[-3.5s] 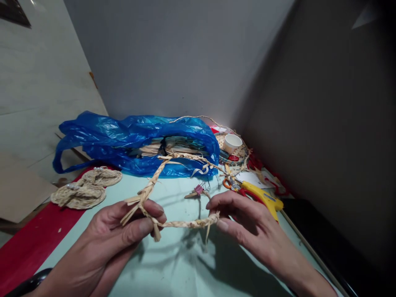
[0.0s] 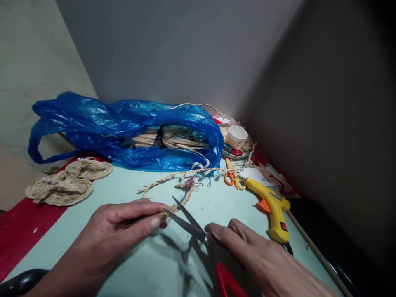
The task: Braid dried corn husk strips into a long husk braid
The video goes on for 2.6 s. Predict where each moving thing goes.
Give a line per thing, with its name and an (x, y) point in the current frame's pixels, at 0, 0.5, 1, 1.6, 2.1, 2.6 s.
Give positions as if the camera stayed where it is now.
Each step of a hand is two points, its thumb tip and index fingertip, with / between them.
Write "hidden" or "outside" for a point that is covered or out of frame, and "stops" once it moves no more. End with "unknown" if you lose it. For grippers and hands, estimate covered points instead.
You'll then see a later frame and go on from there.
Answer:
red-handled scissors: hidden (209, 244) (207, 244) (203, 243) (199, 247) (199, 248)
left hand: (168, 216)/(167, 211) (163, 211)/(162, 210) (147, 222)/(160, 221) (149, 229)/(168, 221) (146, 228)/(163, 224) (149, 235)/(165, 227)

